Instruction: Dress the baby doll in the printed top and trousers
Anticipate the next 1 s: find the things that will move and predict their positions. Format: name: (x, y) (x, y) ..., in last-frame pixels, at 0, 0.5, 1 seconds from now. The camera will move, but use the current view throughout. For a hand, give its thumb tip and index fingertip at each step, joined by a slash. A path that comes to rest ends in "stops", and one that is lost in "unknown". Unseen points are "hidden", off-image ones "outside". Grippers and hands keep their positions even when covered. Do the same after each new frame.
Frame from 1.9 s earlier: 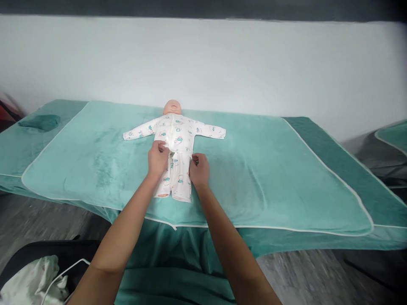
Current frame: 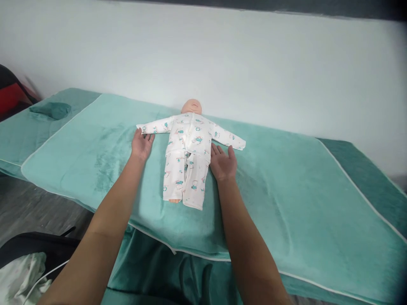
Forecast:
left hand: (141, 129)/(141, 125) (154, 135)/(155, 127) (157, 140)/(154, 127)
right hand: (231, 145)/(221, 143) (242, 135)/(231, 129) unknown

